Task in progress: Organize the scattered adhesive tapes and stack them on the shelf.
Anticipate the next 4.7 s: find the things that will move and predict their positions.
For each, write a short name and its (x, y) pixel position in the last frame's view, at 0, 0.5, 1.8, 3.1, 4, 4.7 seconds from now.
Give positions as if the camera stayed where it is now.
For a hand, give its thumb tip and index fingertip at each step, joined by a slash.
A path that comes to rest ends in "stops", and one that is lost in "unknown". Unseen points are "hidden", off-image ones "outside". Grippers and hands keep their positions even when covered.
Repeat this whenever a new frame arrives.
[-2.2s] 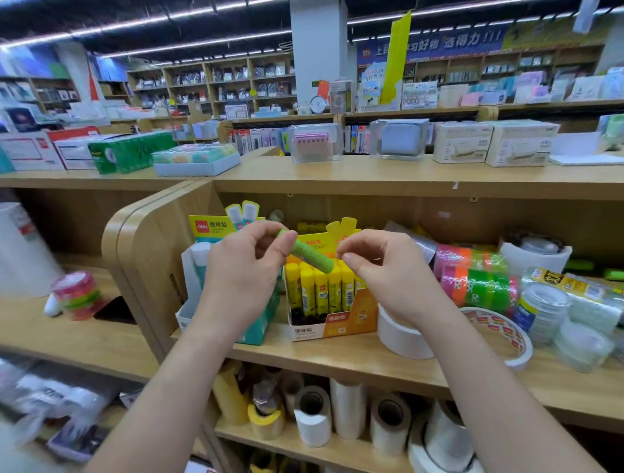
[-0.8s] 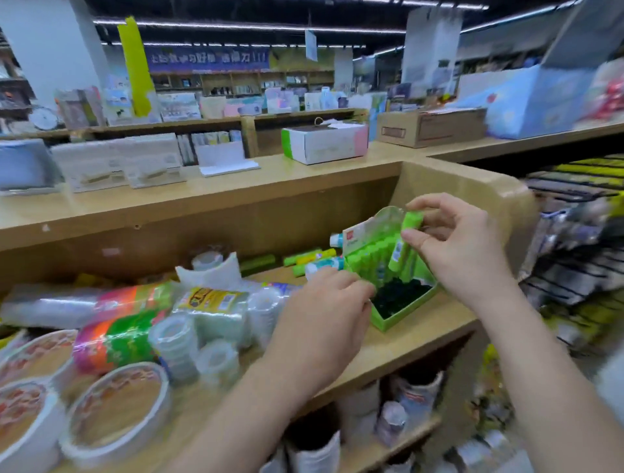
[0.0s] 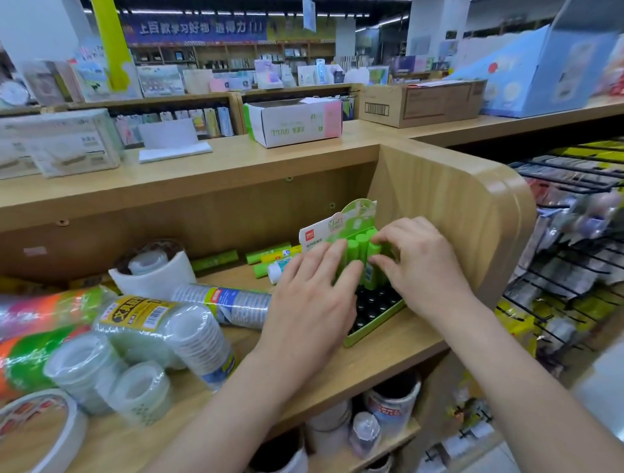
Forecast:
green glue stick: (372, 263) (371, 260) (400, 252) stops
green glue stick: (267, 254) (267, 254) (280, 263) (252, 207) (344, 272) (370, 266)
green glue stick: (262, 270) (262, 270) hidden (291, 259) (408, 285) (419, 307)
yellow glue stick: (281, 255) (281, 255) hidden (358, 217) (433, 284) (435, 283)
left hand: (344, 295)/(347, 270) (333, 286)/(345, 261) (268, 272)/(264, 261) (290, 225)/(311, 226) (358, 282)/(341, 263) (357, 250)/(364, 231)
right hand: (374, 261)/(376, 244) (380, 264)/(374, 246) (316, 288)/(302, 273) (369, 235)/(357, 219) (401, 260)/(401, 250) (413, 289)/(402, 261)

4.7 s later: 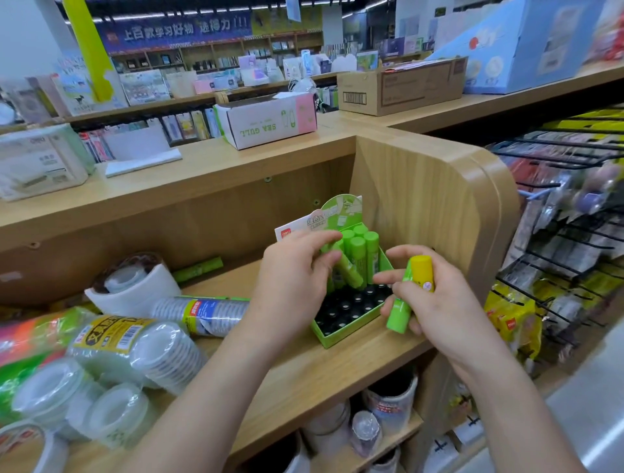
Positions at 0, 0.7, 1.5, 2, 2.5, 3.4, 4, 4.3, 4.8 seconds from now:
green glue stick: (402, 305) (399, 316) (388, 289) (345, 278) (323, 262) (334, 275) (305, 272) stops
yellow glue stick: (423, 276) (412, 283) (418, 301) (408, 300) (413, 283) (388, 280) (352, 273) (310, 279) (158, 284)
left hand: (335, 249)/(342, 229) (341, 251)/(338, 249) (386, 297)/(372, 287) (340, 275)/(332, 253) (329, 255)/(322, 230) (335, 274)/(328, 255) (317, 305)/(313, 294) (309, 331)/(291, 304) (135, 316)/(144, 270)
right hand: (398, 285)/(383, 257) (387, 291)/(379, 270) (392, 277)/(396, 265) (356, 294)/(358, 286) (391, 277)/(380, 253) (383, 264)/(359, 251) (352, 272)/(362, 237) (306, 279)/(319, 242) (278, 295)/(246, 282)

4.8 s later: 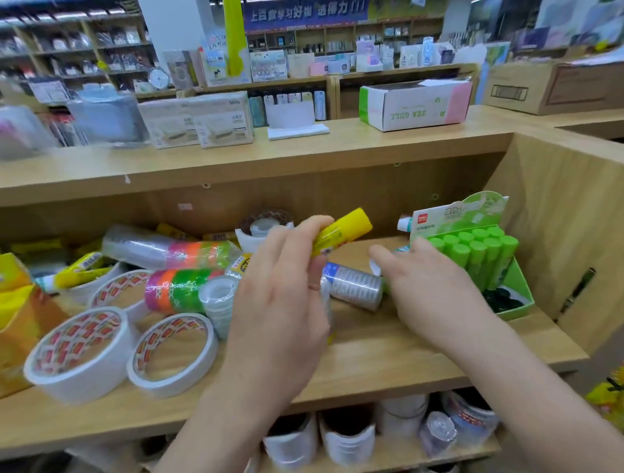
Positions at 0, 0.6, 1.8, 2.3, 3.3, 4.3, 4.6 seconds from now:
yellow glue stick: (336, 234) (325, 228) (433, 235) (431, 249) (428, 277) (313, 227) (282, 245)
green glue stick: (387, 287) (391, 236) (473, 243) (462, 268) (460, 273) hidden hidden
left hand: (316, 255)/(326, 220) (321, 245)/(326, 214) (488, 221)/(483, 206) (472, 262)/(460, 246) (445, 265)/(447, 246) (334, 201)/(340, 186) (313, 235)/(311, 241)
right hand: (401, 274)/(374, 255) (405, 242)/(405, 222) (501, 260)/(496, 245) (488, 265)/(470, 243) (492, 283)/(457, 246) (377, 255)/(360, 249) (315, 250)/(322, 261)

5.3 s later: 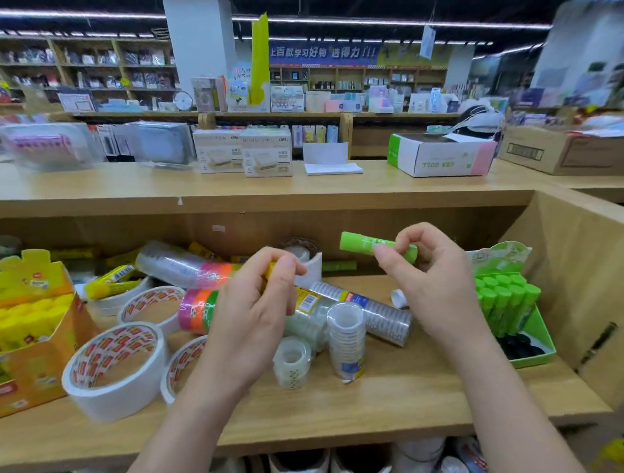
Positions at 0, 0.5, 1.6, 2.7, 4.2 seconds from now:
yellow glue stick: (272, 270) (181, 299) (458, 354) (452, 338) (291, 281)
green glue stick: (377, 247) (248, 288) (501, 296) (477, 312) hidden
left hand: (290, 256)/(309, 272) (224, 285)/(237, 255) (490, 358)/(471, 322) (476, 344)/(464, 277) (212, 269)/(229, 259)
right hand: (374, 246)/(394, 259) (256, 296)/(282, 306) (494, 290)/(509, 267) (470, 308)/(460, 299) (290, 285)/(289, 261)

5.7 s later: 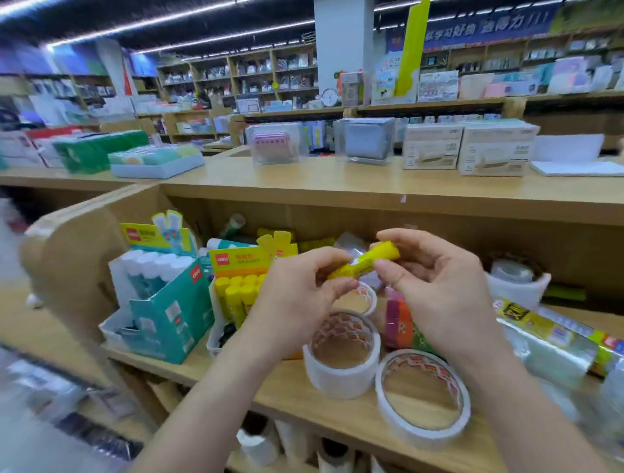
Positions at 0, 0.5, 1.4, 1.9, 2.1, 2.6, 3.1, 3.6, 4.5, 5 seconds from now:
yellow glue stick: (365, 261) (269, 300) (274, 300) hidden hidden hidden hidden hidden hidden hidden
yellow glue stick: (314, 259) (314, 259) (314, 259) (314, 259) (314, 259) (315, 254) (316, 248) (317, 241) (328, 263) (297, 275)
yellow glue stick: (318, 272) (318, 272) (318, 272) (318, 272) (318, 272) (327, 263) (338, 251) (353, 236) (225, 286) (209, 284)
left hand: (355, 279)/(358, 260) (224, 291)/(225, 240) (223, 311)/(222, 287) (255, 308)/(266, 278) (255, 304)/(268, 275) (258, 301)/(269, 270) (259, 303)/(270, 271) (256, 286)/(265, 262) (233, 262)/(242, 236) (223, 289)/(228, 266)
right hand: (373, 265)/(374, 236) (256, 271)/(245, 255) (284, 282)/(263, 280) (285, 293)/(260, 283) (322, 256)/(304, 244) (304, 278)/(299, 263) (331, 290)/(307, 272) (340, 248)/(325, 247) (336, 229)/(316, 237) (303, 243)/(279, 249)

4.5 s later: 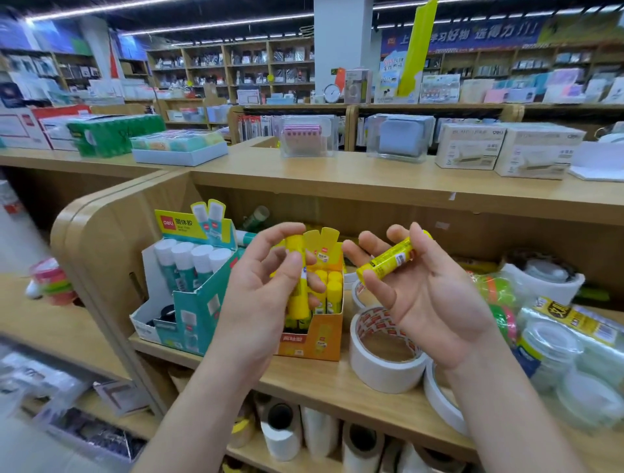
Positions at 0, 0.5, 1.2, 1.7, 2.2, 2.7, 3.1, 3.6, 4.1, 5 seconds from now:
yellow glue stick: (393, 257) (359, 269) (368, 266) (328, 296) (329, 303) (331, 297) (333, 298) (334, 296) (333, 298) hidden
yellow glue stick: (296, 278) (276, 276) (292, 280) (288, 286) (291, 292) (295, 296) (313, 298) (319, 296) (318, 298) hidden
left hand: (304, 254)/(310, 228) (290, 281)/(292, 257) (297, 271)/(300, 238) (293, 279)/(294, 250) (299, 289)/(299, 256) (299, 282)/(304, 255) (311, 293)/(318, 267) (315, 297)/(319, 282) (312, 311)/(327, 288) (405, 314)/(420, 306)
right hand: (408, 223)/(385, 231) (373, 236)/(340, 243) (358, 255)/(339, 249) (327, 295)/(317, 273) (317, 293)/(319, 292) (328, 295)/(325, 304) (349, 296)/(326, 295) (352, 296)/(326, 285) (341, 311)/(322, 297) (538, 324)/(521, 293)

